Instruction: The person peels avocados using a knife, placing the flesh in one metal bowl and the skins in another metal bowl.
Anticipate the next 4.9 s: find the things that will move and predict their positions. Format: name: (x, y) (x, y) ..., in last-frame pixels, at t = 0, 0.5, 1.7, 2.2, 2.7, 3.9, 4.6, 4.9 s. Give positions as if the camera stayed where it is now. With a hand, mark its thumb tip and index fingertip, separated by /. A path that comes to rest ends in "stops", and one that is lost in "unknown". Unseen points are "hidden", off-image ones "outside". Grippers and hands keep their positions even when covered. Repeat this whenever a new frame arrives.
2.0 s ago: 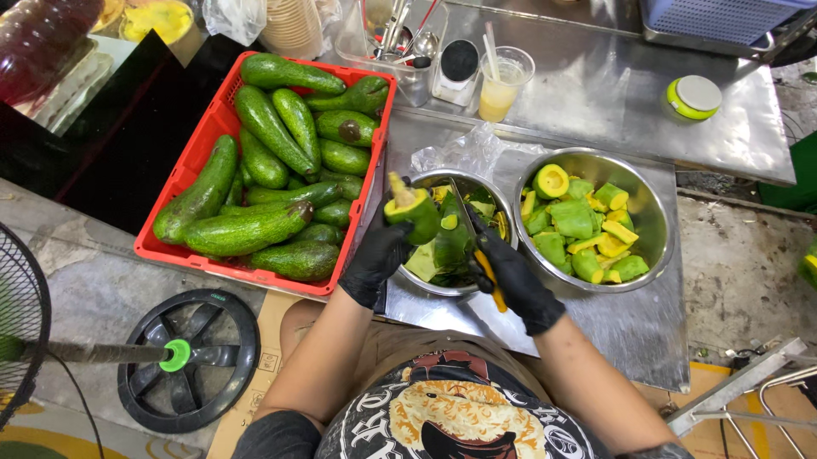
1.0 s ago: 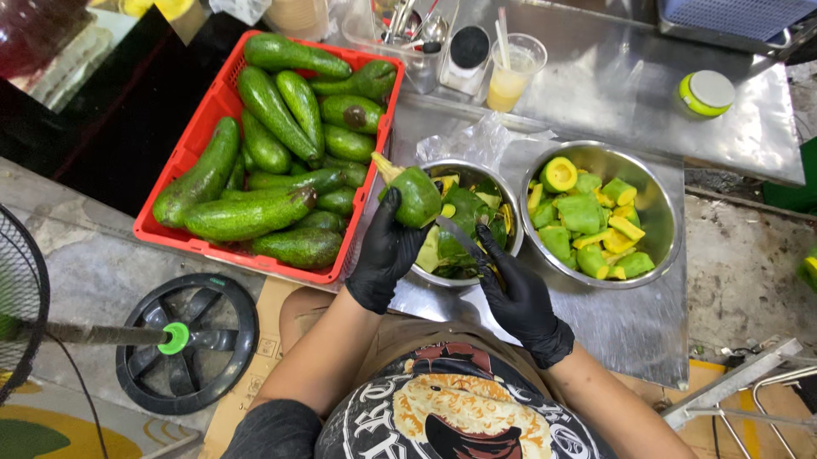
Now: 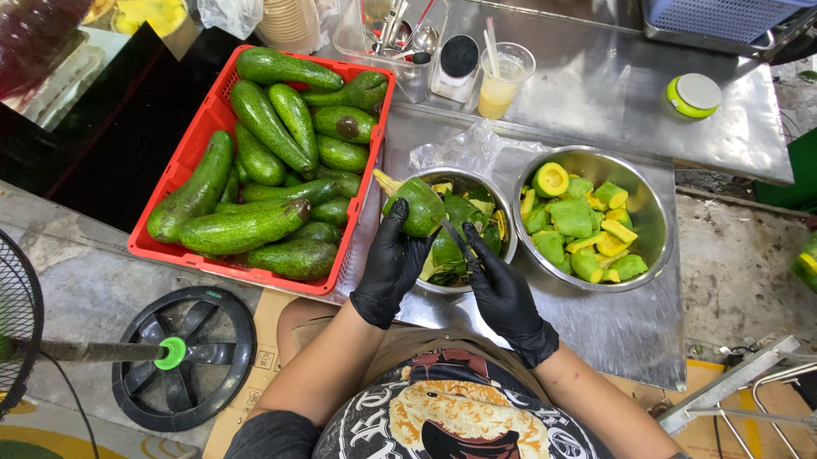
cut avocado piece: (417, 208) (418, 212) (424, 237) (404, 218) (413, 214) (392, 219) (403, 215) (405, 220)
knife with yellow handle: (474, 264) (469, 264) (471, 244) (471, 241) (440, 238) (487, 226) (435, 253) (429, 241)
left hand: (400, 206)/(420, 190) (409, 210)/(416, 186) (414, 229)/(431, 220) (385, 216)/(408, 198) (403, 218)/(414, 200) (345, 207)/(407, 200) (379, 211)/(410, 194) (394, 217)/(412, 201)
right hand: (471, 275)/(472, 235) (466, 266)/(463, 228) (469, 248)/(462, 221) (474, 239)/(465, 217) (440, 251)/(441, 207) (486, 218)/(486, 193) (436, 265)/(437, 223) (432, 253)/(431, 213)

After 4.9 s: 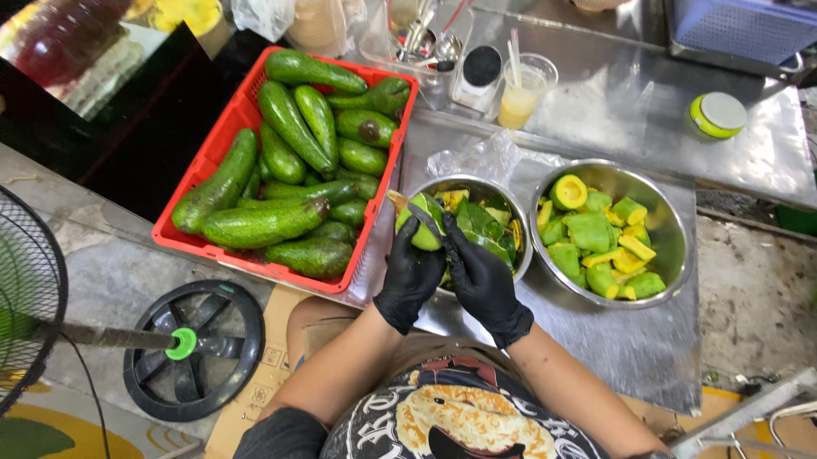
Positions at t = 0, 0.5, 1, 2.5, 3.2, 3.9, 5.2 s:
cut avocado piece: (421, 221) (420, 226) (433, 230) (421, 235) (430, 222) (423, 217) (446, 228)
knife with yellow handle: (446, 242) (492, 227) (473, 247) (486, 235) (456, 248) (490, 236) (487, 285)
left hand: (411, 217)/(430, 202) (397, 221)/(433, 203) (423, 238)/(430, 209) (413, 243)/(435, 214) (419, 222)/(435, 201) (404, 219)/(432, 196) (458, 248)/(440, 207)
right hand: (448, 254)/(449, 214) (486, 232)/(485, 206) (471, 244)/(463, 244) (481, 237)/(475, 214) (462, 261)/(459, 222) (493, 229)/(482, 217) (485, 277)/(472, 245)

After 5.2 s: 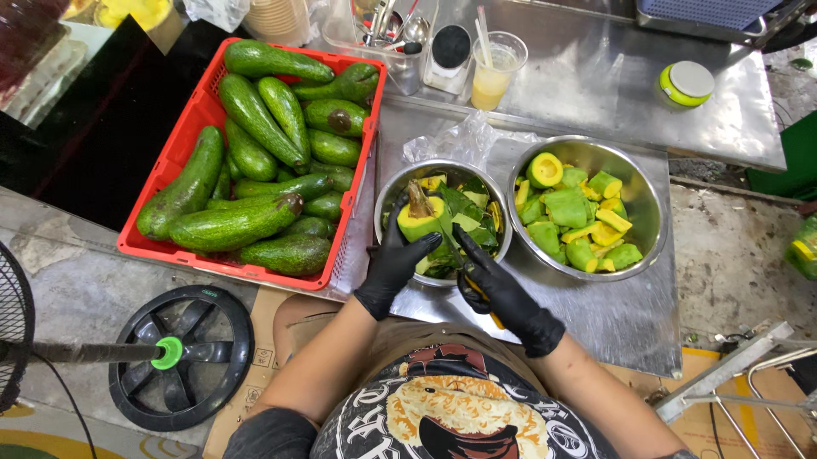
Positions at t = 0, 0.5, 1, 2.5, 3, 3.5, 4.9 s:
cut avocado piece: (424, 219) (443, 227) (469, 171) (483, 207) (531, 211) (537, 207) (540, 217)
knife with yellow handle: (468, 274) (479, 254) (572, 230) (514, 245) (551, 239) (580, 246) (595, 245)
brown avocado pit: (419, 201) (439, 200) (461, 143) (477, 185) (527, 185) (522, 185) (537, 205)
left hand: (437, 239)/(417, 198) (444, 230)/(447, 210) (431, 155)/(472, 152) (488, 221)/(473, 183) (530, 202)/(538, 189) (532, 203)/(542, 182) (535, 196)/(550, 196)
right hand: (465, 267)/(451, 235) (482, 261)/(484, 227) (589, 223)/(569, 202) (519, 251)/(517, 213) (561, 242)/(551, 226) (587, 243)/(599, 206) (611, 237)/(594, 260)

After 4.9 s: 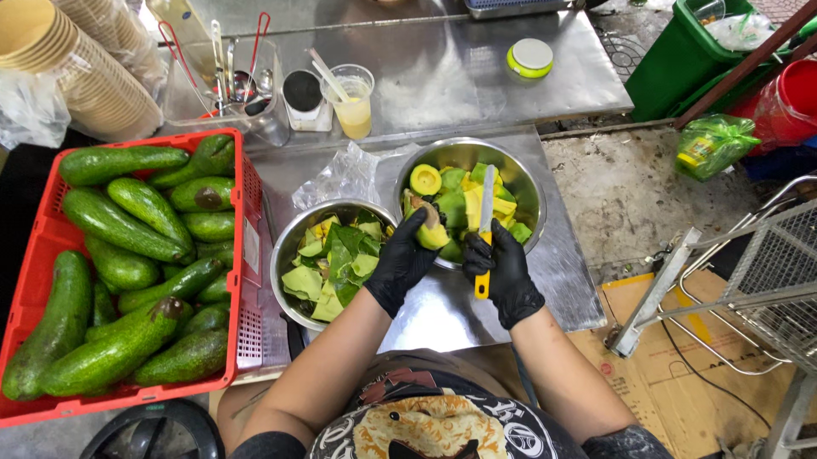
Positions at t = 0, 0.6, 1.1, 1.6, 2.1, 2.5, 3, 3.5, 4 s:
cut avocado piece: (428, 226) (379, 237) (310, 253) hidden hidden hidden hidden hidden hidden
knife with yellow handle: (485, 232) (401, 220) (434, 240) (561, 250) (513, 214) (426, 252) (414, 245) (403, 237) (459, 268)
brown avocado pit: (425, 213) (377, 246) (320, 237) stops
left hand: (415, 208)/(430, 202) (361, 242)/(366, 230) (289, 230)/(300, 214) (474, 216)/(461, 176) (395, 175)/(468, 169) (311, 201)/(366, 172) (155, 441)/(218, 351) outside (122, 412)/(129, 376)
right hand: (496, 219)/(489, 247) (385, 231)/(380, 230) (422, 243)/(412, 228) (562, 245)/(543, 225) (515, 232)/(519, 194) (465, 240)/(468, 217) (369, 245)/(362, 198) (381, 258)/(361, 211) (463, 290)/(454, 236)

